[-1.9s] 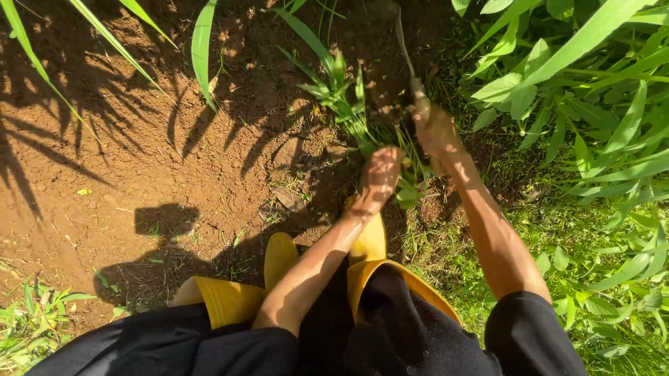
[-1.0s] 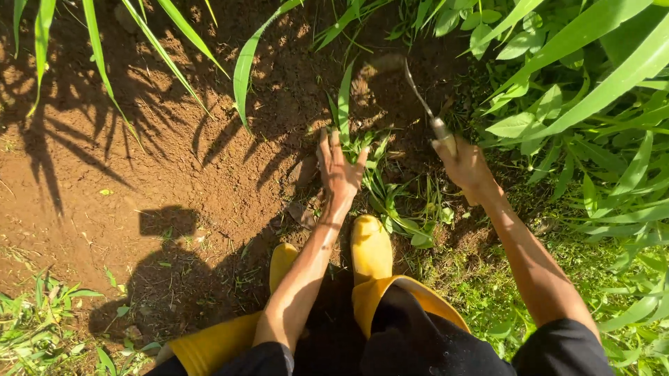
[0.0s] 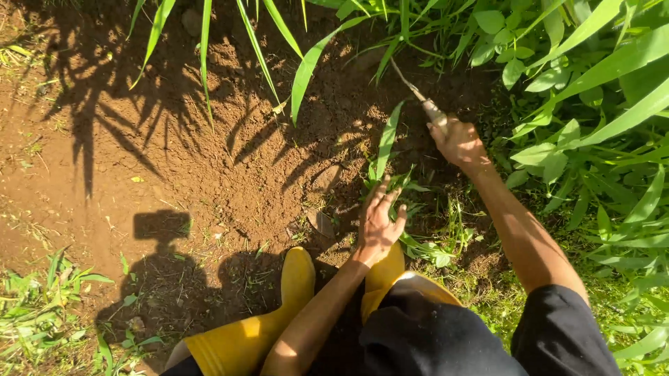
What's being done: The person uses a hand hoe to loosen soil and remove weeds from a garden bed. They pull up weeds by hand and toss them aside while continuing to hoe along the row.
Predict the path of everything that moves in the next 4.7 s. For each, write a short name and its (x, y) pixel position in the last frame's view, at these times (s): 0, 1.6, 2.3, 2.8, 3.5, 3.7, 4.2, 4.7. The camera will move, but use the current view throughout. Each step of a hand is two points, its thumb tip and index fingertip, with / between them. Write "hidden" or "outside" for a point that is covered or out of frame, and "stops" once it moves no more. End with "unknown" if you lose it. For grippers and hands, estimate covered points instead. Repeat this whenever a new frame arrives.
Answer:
hand hoe with wooden handle: (426, 102) (368, 100) (372, 128) (491, 206) (479, 258) (504, 236) (479, 232) (507, 249)
bunch of leafy weeds and grass blades: (399, 198) (383, 198) (383, 198) (394, 187) (398, 199) (400, 184) (399, 182) (392, 182)
left hand: (402, 202)/(401, 188) (289, 93)/(298, 98) (319, 121)/(327, 124) (394, 213)/(390, 200) (410, 231)/(413, 223) (413, 200)/(413, 201) (395, 194)/(392, 200) (406, 198)/(384, 191)
right hand: (434, 122)/(446, 118) (383, 133)/(382, 123) (386, 160)/(398, 151) (474, 236)/(479, 234) (474, 292)/(480, 295) (487, 265)/(496, 267) (478, 263)/(489, 265) (488, 272)/(489, 275)

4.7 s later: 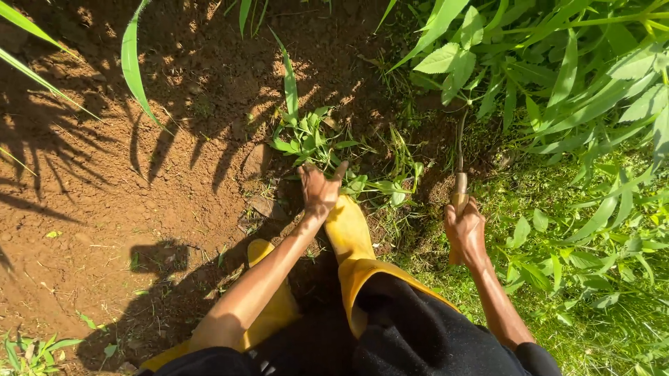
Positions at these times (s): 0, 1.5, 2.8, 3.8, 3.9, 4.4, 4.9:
hand hoe with wooden handle: (460, 175) (311, 171) outside outside (43, 317) (353, 137) (411, 169)
bunch of leafy weeds and grass blades: (324, 148) (228, 164) outside hidden hidden hidden hidden
left hand: (343, 161)/(321, 160) (204, 178)/(214, 178) outside outside outside/(87, 363) (204, 179)/(210, 173) (348, 141)/(324, 107)
right hand: (448, 205)/(451, 207) (350, 201)/(349, 191) outside outside (97, 327)/(109, 299) (355, 165)/(356, 171) (400, 192)/(397, 205)

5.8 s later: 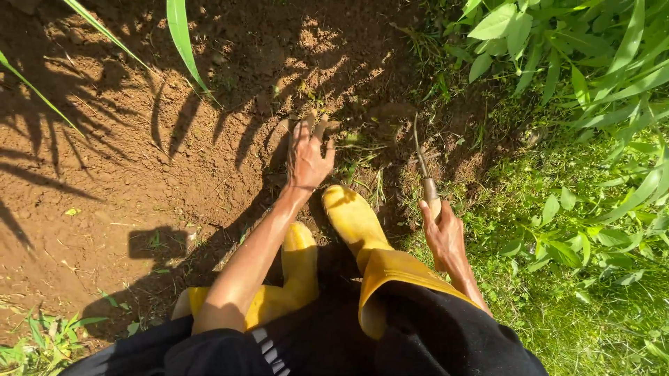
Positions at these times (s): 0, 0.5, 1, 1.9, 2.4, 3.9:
hand hoe with wooden handle: (428, 180) (388, 93) (377, 92) (378, 131) (375, 119) (442, 184)
left hand: (328, 143)/(326, 117) (292, 138)/(290, 117) (299, 102)/(295, 90) (299, 104)/(307, 88) (299, 109)/(312, 116) (379, 152)/(371, 119)
right hand: (422, 200)/(427, 213) (390, 119)/(400, 124) (377, 121)/(390, 132) (381, 156)/(388, 165) (376, 145)/(386, 154) (433, 211)/(438, 222)

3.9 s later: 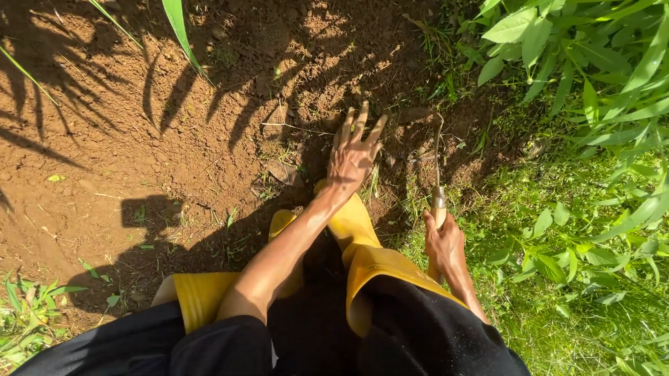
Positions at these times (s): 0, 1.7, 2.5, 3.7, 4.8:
hand hoe with wooden handle: (438, 190) outside outside (303, 107) (524, 210)
left hand: (377, 151)/(373, 116) outside outside (244, 125)/(254, 115) (496, 178)/(479, 167)
right hand: (427, 217)/(430, 228) outside outside (327, 146)/(332, 151) (501, 238)/(493, 246)

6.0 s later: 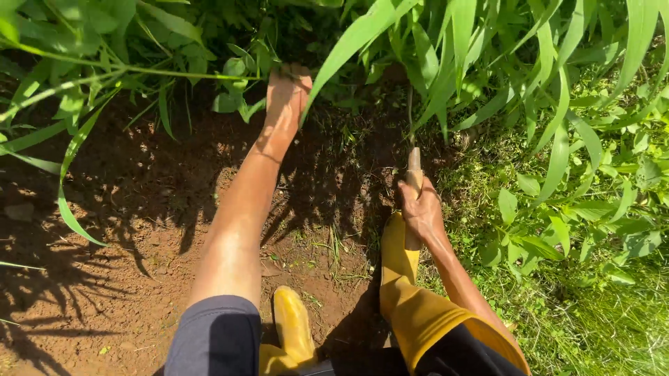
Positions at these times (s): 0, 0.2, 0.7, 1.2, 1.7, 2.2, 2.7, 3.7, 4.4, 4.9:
hand hoe with wooden handle: (414, 151) (409, 135) (393, 117) (387, 115) (389, 116) (386, 132) (399, 140) (427, 158) (414, 106) (407, 115)
bunch of long-stemmed leafy weeds: (178, 73) (188, 163) (271, 209) (265, 208) (282, 220) (281, 229) (277, 246) (319, 172) (332, 170) (339, 176)
left hand: (301, 76)/(297, 82) (303, 98)/(304, 98) (327, 115)/(326, 113) (303, 132)/(313, 107) (335, 111)/(344, 116) (337, 107)/(343, 116) (343, 126)/(344, 135) (371, 131)/(349, 107) (314, 72)/(331, 70) (342, 92)/(344, 83)
right hand: (404, 183)/(409, 181) (396, 168)/(405, 169) (388, 147)/(393, 149) (383, 155)/(389, 153) (384, 156)/(390, 159) (381, 168)/(387, 168) (387, 163)/(389, 168) (413, 187)/(415, 189) (407, 128)/(404, 134) (398, 130)/(399, 140)

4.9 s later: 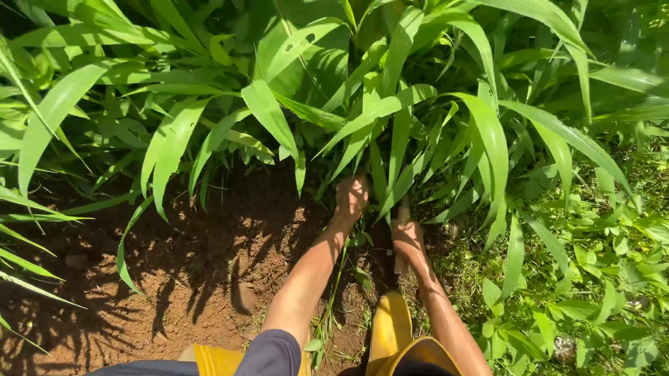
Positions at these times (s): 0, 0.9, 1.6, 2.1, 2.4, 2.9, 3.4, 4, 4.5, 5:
hand hoe with wooden handle: (403, 207) (402, 215) (410, 200) (402, 218) (403, 238) (384, 221) (388, 254) (436, 246) (367, 222) (372, 228)
bunch of long-stemmed leafy weeds: (343, 256) (344, 247) (342, 225) (339, 222) (334, 215) (324, 208) (314, 203) (298, 203) (287, 201) (282, 203)
left hand: (349, 183)/(351, 177) (347, 202)/(338, 183) (352, 212)/(351, 226) (348, 220)/(341, 211) (342, 205)/(335, 217) (327, 201)/(329, 212) (318, 207)/(320, 210) (305, 199)/(303, 202) (293, 184)/(292, 193) (289, 186)/(283, 197)
right hand: (395, 219)/(396, 228) (390, 241)/(397, 243) (398, 220)/(401, 230) (387, 246)/(397, 247) (393, 272)/(401, 271) (380, 243)/(388, 241) (401, 310)/(413, 302) (423, 274)/(430, 279) (359, 243)/(369, 249) (372, 255)/(378, 261)

